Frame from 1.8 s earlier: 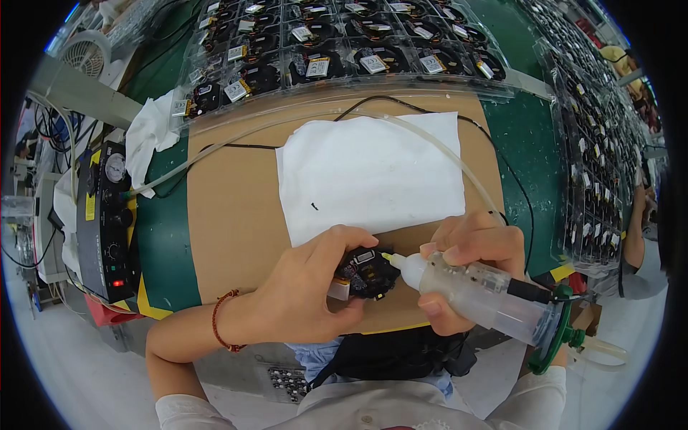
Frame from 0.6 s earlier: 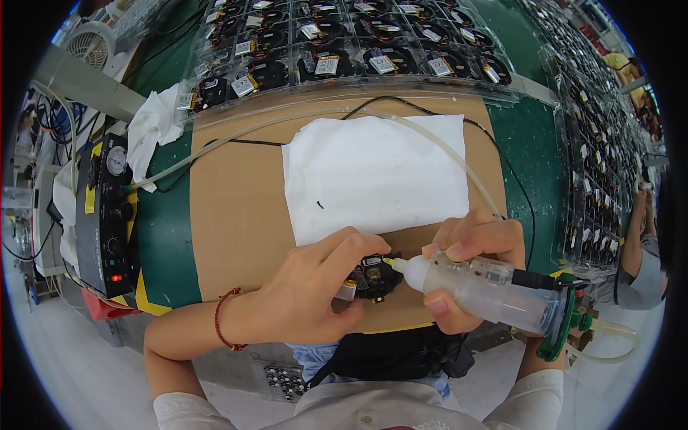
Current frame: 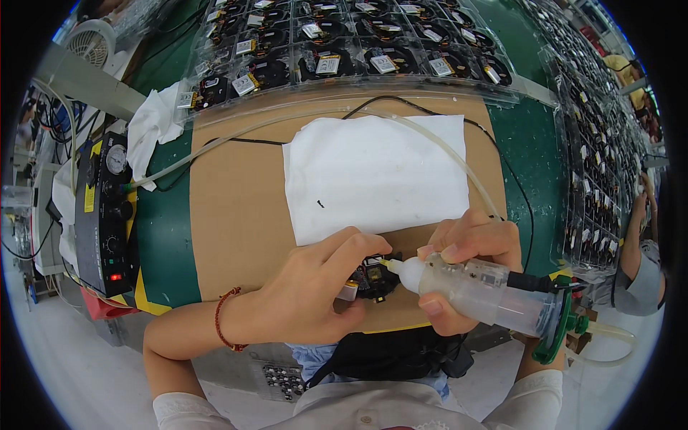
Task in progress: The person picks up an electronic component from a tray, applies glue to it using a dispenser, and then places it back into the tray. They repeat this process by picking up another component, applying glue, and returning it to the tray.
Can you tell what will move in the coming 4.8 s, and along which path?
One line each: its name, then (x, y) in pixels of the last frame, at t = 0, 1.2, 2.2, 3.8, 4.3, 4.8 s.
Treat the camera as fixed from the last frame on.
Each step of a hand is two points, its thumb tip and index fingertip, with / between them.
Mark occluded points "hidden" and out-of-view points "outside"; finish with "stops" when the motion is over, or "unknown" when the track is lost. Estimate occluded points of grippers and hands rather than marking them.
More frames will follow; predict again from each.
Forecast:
glue dispenser syringe: (484, 295) (514, 274) (458, 337) (456, 336) (458, 333) (460, 331)
round black electronic component with battery: (371, 278) (370, 263) (361, 255) stops
left hand: (359, 297)/(387, 249) (367, 290)/(376, 240) (353, 266)/(355, 232) (361, 264)/(353, 232) (351, 265)/(353, 231) (352, 266)/(354, 232)
right hand: (412, 309)/(452, 248) (462, 298)/(509, 225) (403, 330)/(428, 296) stops

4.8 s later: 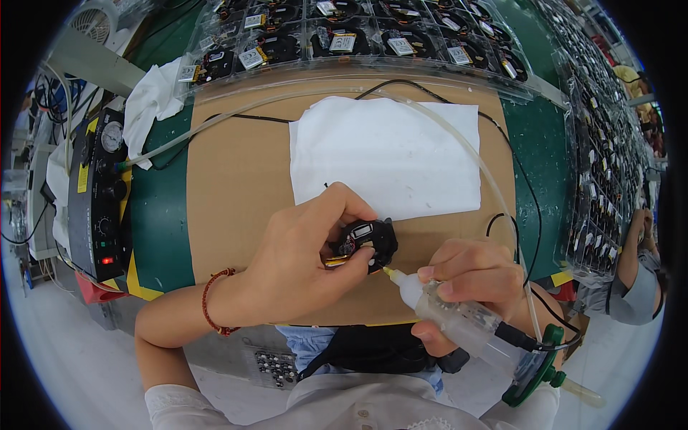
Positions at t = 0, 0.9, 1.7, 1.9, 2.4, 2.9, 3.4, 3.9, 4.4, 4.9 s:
glue dispenser syringe: (471, 329) (471, 313) (473, 312) (476, 311) (477, 310) (474, 308) (501, 302) (523, 210) (501, 197) (486, 187)
round black electronic component with battery: (367, 244) (364, 246) (365, 246) (365, 246) (365, 246) (366, 245) (367, 243) (278, 65) (208, 25) hidden
right hand: (409, 324)/(443, 286) (411, 311)/(458, 266) (413, 306)/(457, 264) (413, 306)/(458, 263) (414, 305)/(457, 263) (410, 304)/(457, 259) (426, 302)/(481, 250) (472, 196)/(512, 162) (449, 177)/(488, 152) (437, 172)/(473, 146)

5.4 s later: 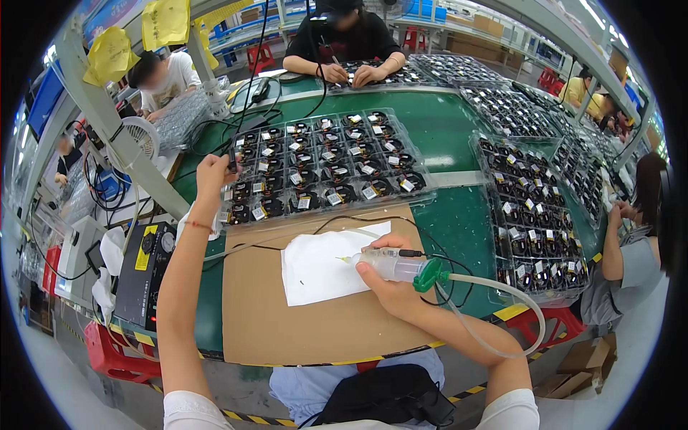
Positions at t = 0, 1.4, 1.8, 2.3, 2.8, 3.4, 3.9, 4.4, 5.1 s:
glue dispenser syringe: (394, 267) (372, 332) (365, 345) (360, 351) (363, 353) (360, 349) stops
round black electronic component with battery: (231, 164) (338, 316) stops
left hand: (225, 161)/(225, 167) (335, 332)/(332, 300) stops
right hand: (356, 267)/(374, 246) (346, 345)/(353, 310) (341, 351)/(349, 326) (339, 354)/(349, 341) (339, 367)/(352, 341) (341, 352)/(352, 336) (339, 363)/(352, 338) (341, 351)/(351, 337) (340, 352)/(350, 335)

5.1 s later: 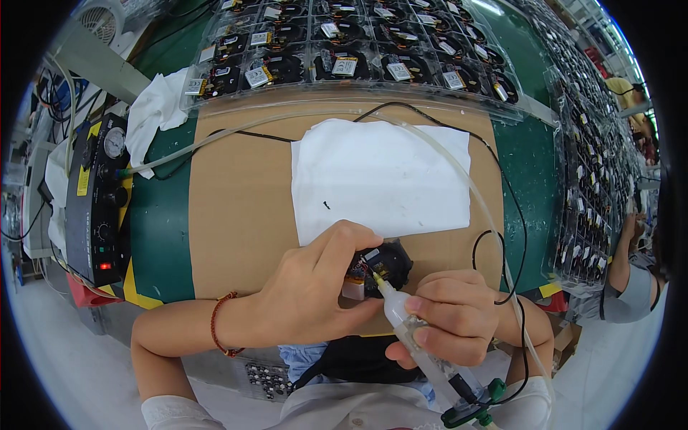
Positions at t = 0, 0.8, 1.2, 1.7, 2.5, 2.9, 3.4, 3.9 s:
glue dispenser syringe: (429, 349) (449, 335) (473, 316) (487, 301) (491, 292) stops
round black electronic component with battery: (383, 268) (382, 270) (380, 271) (378, 273) (375, 272) (374, 274) stops
left hand: (370, 296)/(373, 243) (374, 296)/(375, 240) (373, 297)/(374, 240) (374, 299)/(375, 242) (370, 298)/(375, 239) (366, 296)/(380, 244) (363, 296)/(384, 247) (358, 298)/(387, 250)
right hand: (386, 341)/(420, 334) (397, 341)/(433, 306) (409, 327)/(457, 277) (419, 320)/(472, 259) (425, 312)/(474, 244) (426, 309)/(473, 243) (421, 311)/(472, 252) (427, 311)/(469, 246)

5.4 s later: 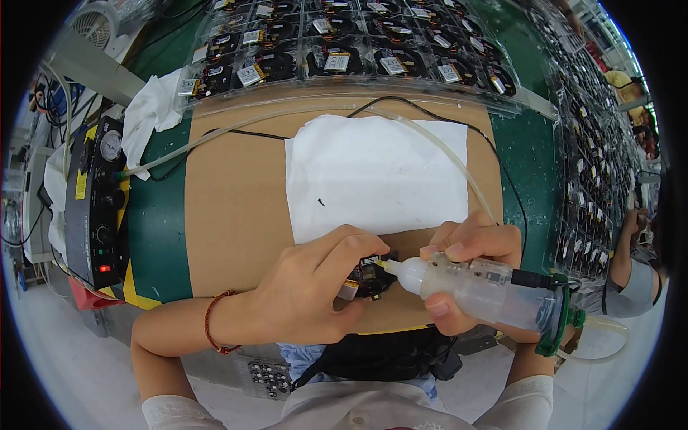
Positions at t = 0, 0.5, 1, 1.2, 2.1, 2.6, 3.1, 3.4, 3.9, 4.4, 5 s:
glue dispenser syringe: (480, 292) (521, 242) (518, 224) (518, 223) (507, 219) (500, 220) (503, 221) (503, 217) (503, 221) (511, 258) (458, 337)
round black electronic component with battery: (369, 276) (375, 269) (380, 267) (379, 268) (367, 279) (367, 283) (366, 281) (375, 275) (368, 259) (365, 259) (363, 256)
left hand: (353, 292)/(382, 250) (374, 300)/(372, 233) (359, 258)/(379, 248) (357, 261)/(377, 249) (350, 274)/(368, 262) (351, 277)/(367, 267) (350, 282)/(368, 262) (366, 308)/(390, 250) (371, 295)/(384, 231) (364, 270)/(372, 235) (356, 265)/(368, 235)
right hand: (415, 317)/(457, 247) (508, 250)/(513, 188) (505, 219)/(506, 173) (500, 217)/(503, 172) (466, 211)/(486, 175) (463, 205)/(484, 173) (454, 208)/(476, 174) (459, 202)/(481, 171) (457, 207)/(479, 175) (455, 262)/(505, 202) (403, 345)/(437, 305)

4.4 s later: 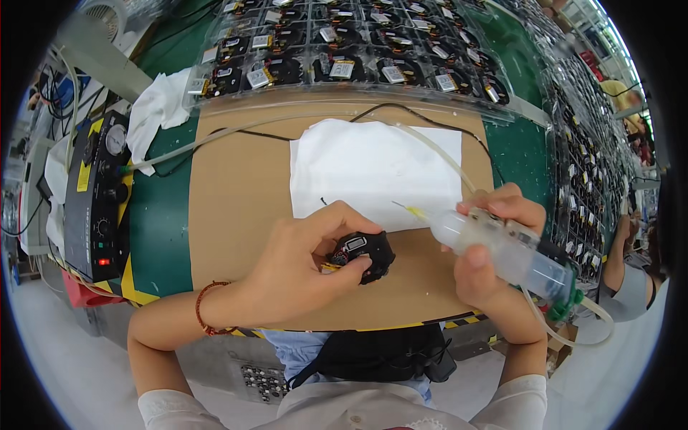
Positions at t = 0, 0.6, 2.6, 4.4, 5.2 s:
glue dispenser syringe: (503, 254) (454, 328) (450, 328) (452, 326) (447, 315)
right hand: (450, 258)/(497, 202) (401, 338)/(434, 297) (398, 332)/(426, 292) (401, 333)/(426, 295) (399, 321)/(438, 277)

